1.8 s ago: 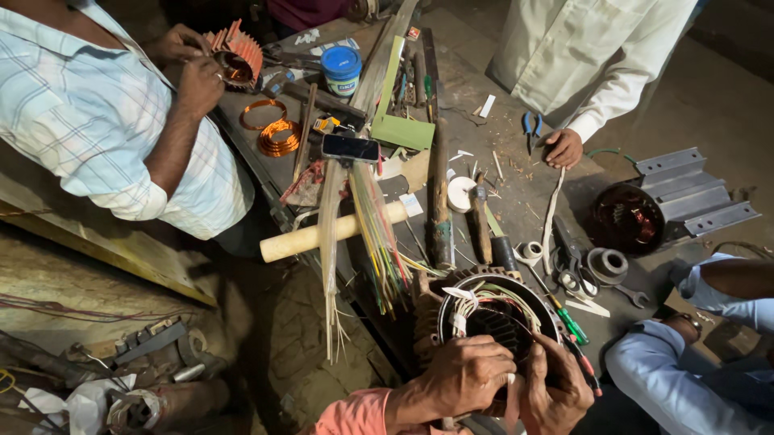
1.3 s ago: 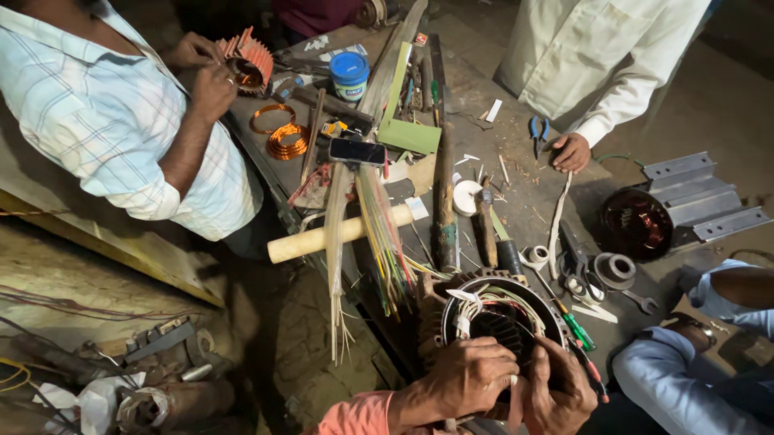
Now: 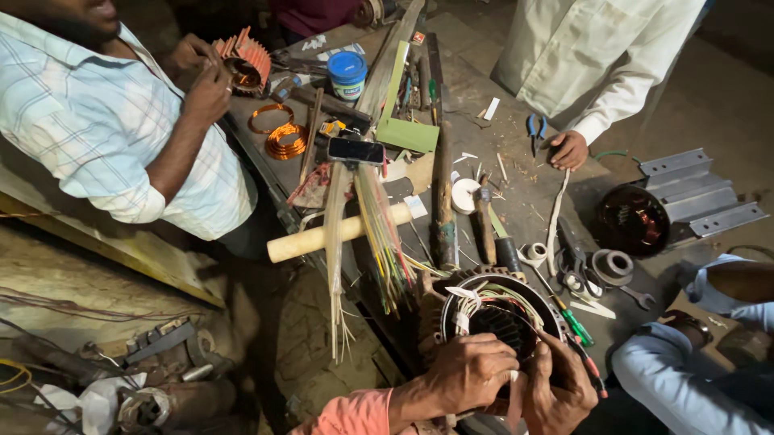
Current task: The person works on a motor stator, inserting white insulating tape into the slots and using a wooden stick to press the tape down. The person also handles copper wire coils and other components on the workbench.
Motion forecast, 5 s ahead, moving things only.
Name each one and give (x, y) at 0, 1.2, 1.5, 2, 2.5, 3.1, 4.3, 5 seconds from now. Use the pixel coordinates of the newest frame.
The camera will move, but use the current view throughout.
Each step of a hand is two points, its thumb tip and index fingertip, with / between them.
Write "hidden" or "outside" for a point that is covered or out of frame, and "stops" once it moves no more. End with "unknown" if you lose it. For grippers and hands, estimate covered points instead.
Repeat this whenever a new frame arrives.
white insulating tape strip: (515, 401) (515, 407) (516, 403) (517, 403) (543, 359) (522, 406) stops
left hand: (513, 376)/(515, 367) (513, 384)/(516, 372) (497, 377)/(499, 374) (509, 393)/(517, 371) (512, 375)/(515, 370) (501, 375)/(518, 375) (516, 384)/(517, 375) (514, 384)/(518, 376)
right hand: (544, 345)/(546, 333) (542, 346)/(545, 334) (551, 309)/(541, 307) (528, 337)/(522, 326) (560, 228)/(552, 227) (545, 377)/(539, 366) (555, 354)/(555, 344) (553, 355)/(553, 344)

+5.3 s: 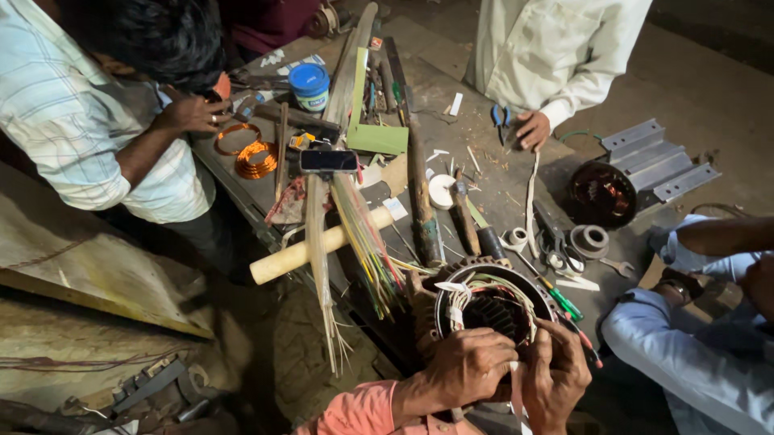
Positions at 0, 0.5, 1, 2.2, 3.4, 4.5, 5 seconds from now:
right hand: (544, 333)/(540, 323) (541, 332)/(537, 322) (539, 331)/(536, 322) (536, 333)/(534, 324) (537, 316)/(532, 308) stops

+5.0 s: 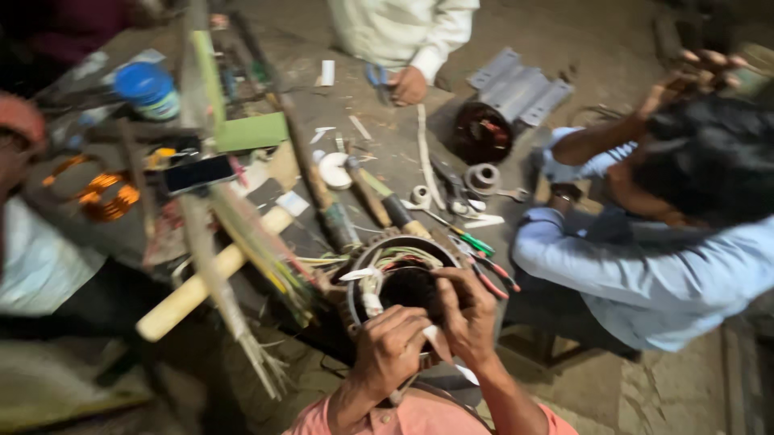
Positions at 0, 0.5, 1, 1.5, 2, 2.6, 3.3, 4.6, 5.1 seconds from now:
white insulating tape strip: (440, 346) (431, 343) (430, 344) (434, 359) stops

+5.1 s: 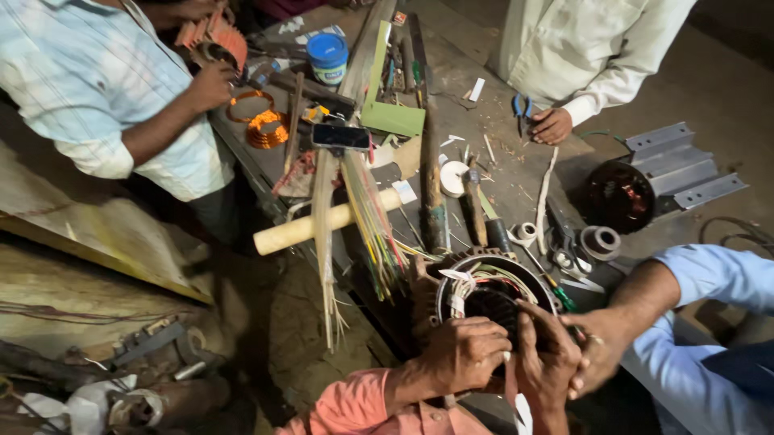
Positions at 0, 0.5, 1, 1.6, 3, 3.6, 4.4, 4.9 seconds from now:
white insulating tape strip: (512, 382) (512, 381) (512, 378) (510, 377) (499, 372) (495, 377) stops
left hand: (508, 358)/(507, 349) (503, 355)/(506, 348) (504, 356)/(506, 347) (502, 355)/(504, 347) (494, 377)/(491, 365) (475, 386)/(482, 369) (481, 385)/(479, 376) (478, 390)/(478, 376)
right hand: (530, 313)/(530, 300) (533, 315)/(532, 305) (531, 315)/(530, 303) (531, 315)/(530, 303) (525, 335)/(520, 319) (523, 364)/(509, 330) (476, 335)/(485, 339) (480, 337)/(488, 340)

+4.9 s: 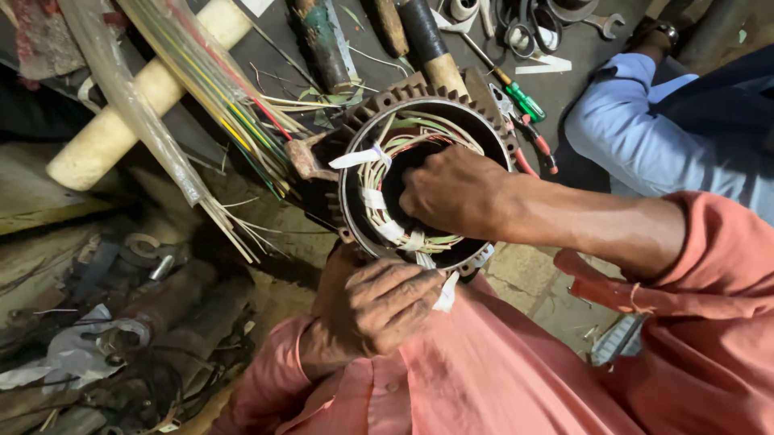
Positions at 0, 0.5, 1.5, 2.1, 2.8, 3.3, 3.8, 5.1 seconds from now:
white insulating tape strip: (445, 291) (447, 293) (454, 288) (451, 285) (479, 253) (491, 233) (489, 291) (604, 326)
left hand: (430, 307)/(428, 291) (414, 288)/(422, 277) (413, 282)/(420, 271) (415, 268)/(420, 258) (462, 255)/(446, 254) (466, 253)/(444, 249) (463, 254)/(442, 251) (470, 246)/(448, 246)
right hand: (429, 206)/(441, 205) (425, 233)/(449, 224) (417, 208)/(430, 204) (419, 219)/(433, 217) (495, 271)/(506, 269) (455, 298)/(466, 287) (528, 326)/(547, 317) (615, 374)/(623, 352)

